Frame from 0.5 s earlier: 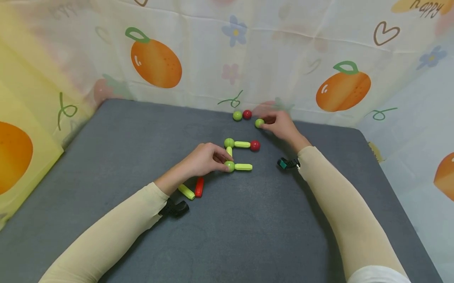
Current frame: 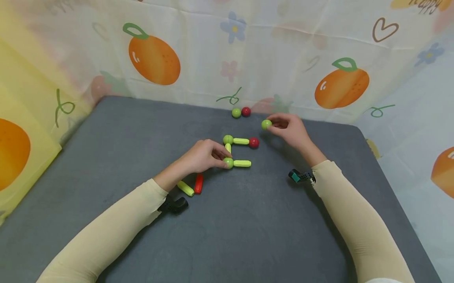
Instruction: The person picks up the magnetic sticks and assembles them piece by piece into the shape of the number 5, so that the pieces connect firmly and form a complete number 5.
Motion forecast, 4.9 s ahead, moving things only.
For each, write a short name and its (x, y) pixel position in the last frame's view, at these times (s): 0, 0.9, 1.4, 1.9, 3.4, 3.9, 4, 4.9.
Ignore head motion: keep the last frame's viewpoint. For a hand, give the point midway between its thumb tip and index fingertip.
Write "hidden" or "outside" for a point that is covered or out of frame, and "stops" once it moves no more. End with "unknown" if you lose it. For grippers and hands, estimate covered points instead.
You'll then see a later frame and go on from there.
green magnetic ball: (266, 125) (255, 153) (250, 159) stops
red magnetic stick: (199, 184) (199, 184) (199, 184) (199, 184) (199, 184) (199, 184) (199, 183) (231, 182)
left hand: (227, 163) (221, 158) (220, 158) (220, 157) (213, 154) (197, 180) (197, 182) (227, 184)
right hand: (262, 125) (252, 153) (247, 159) stops

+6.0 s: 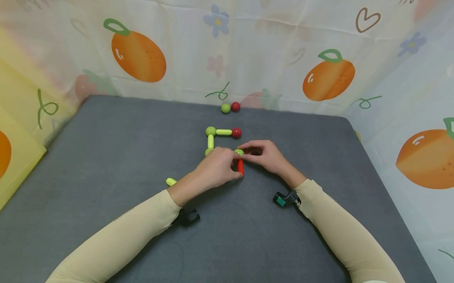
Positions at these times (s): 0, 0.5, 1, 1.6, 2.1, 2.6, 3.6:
left hand: (238, 169) (236, 170) (239, 175) (238, 174) (236, 174) (234, 162) (221, 109)

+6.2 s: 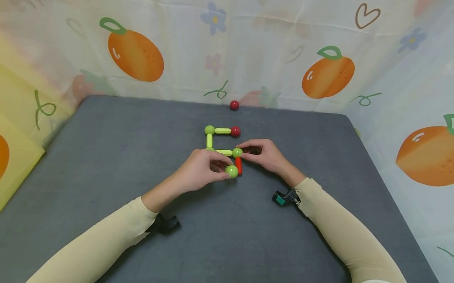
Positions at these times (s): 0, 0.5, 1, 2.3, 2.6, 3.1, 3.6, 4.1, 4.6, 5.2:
green magnetic ball: (232, 171) (236, 181) stops
yellow-green magnetic stick: (173, 185) (173, 185) (173, 185) (173, 185) (173, 185) (174, 185) (174, 186) (172, 186) (186, 182) (203, 180)
left hand: (228, 172) (232, 181) (233, 181) (236, 181) (237, 180) (228, 173) (180, 182) (173, 188) (185, 184) (201, 182)
right hand: (234, 152) (234, 152) (235, 151) (235, 151) (235, 152) (236, 149) (246, 157) (239, 175) (236, 179) (236, 179)

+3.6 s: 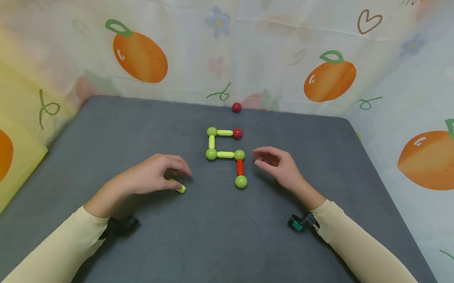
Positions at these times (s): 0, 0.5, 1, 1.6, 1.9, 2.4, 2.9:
yellow-green magnetic stick: (179, 186) (177, 186) (190, 183) (207, 181) (218, 180) (225, 181) (226, 181)
left hand: (183, 183) (176, 189) (187, 185) (204, 183) (215, 181) (221, 182) (222, 181)
right hand: (249, 159) (242, 176) (238, 181) stops

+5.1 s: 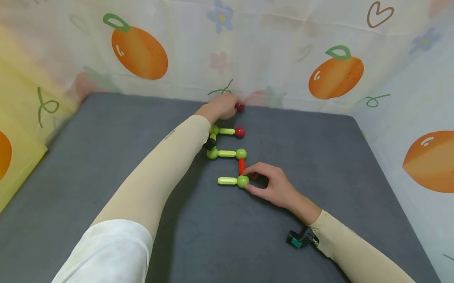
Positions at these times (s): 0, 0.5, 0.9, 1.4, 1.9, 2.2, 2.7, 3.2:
red magnetic ball: (240, 106) (238, 110) (234, 112) (227, 114) (216, 135) (210, 155) (207, 170) (210, 179)
left hand: (236, 107) (237, 113) (232, 113) (224, 115) (213, 136) (206, 155) (203, 172) (206, 180)

